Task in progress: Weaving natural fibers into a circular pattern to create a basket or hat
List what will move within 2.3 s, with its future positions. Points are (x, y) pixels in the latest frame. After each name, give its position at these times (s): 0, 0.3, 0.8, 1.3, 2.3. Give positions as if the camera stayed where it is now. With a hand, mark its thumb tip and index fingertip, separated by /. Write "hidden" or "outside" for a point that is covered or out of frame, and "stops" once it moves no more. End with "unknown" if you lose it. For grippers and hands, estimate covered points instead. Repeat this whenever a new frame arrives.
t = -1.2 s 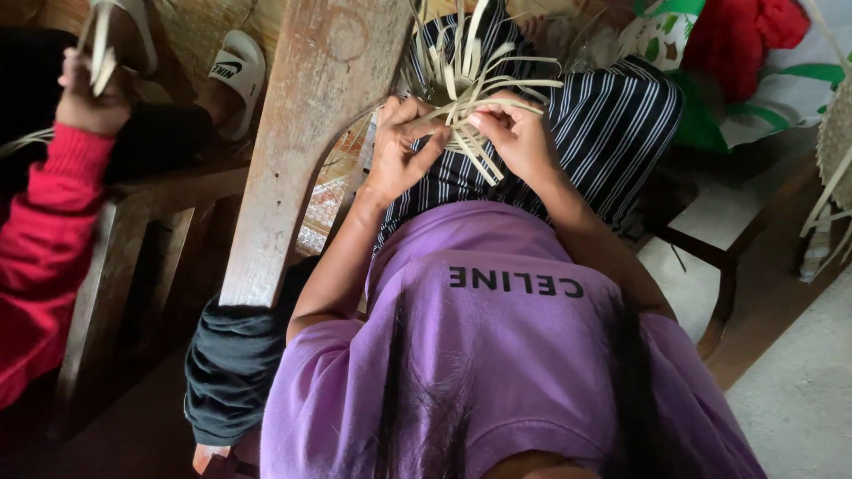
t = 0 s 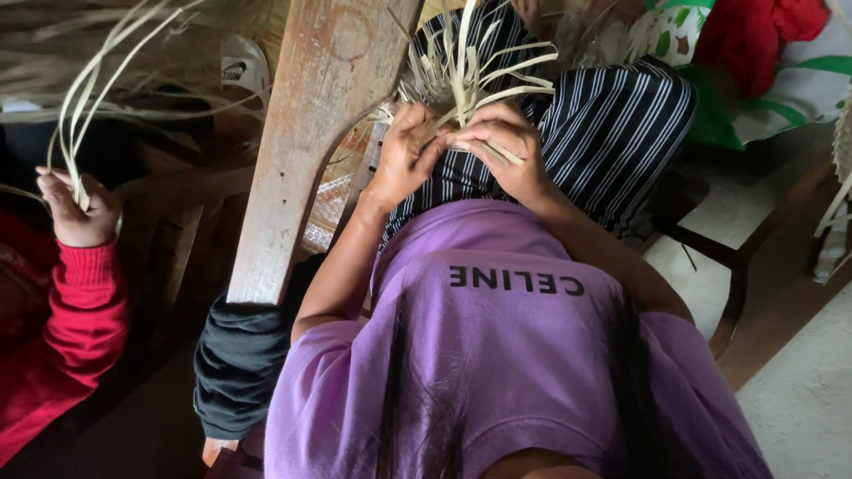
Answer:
right hand: (461, 142)/(458, 137) (461, 148)/(453, 142) (478, 133)/(467, 128) (461, 124)/(460, 112) (456, 138)/(455, 138)

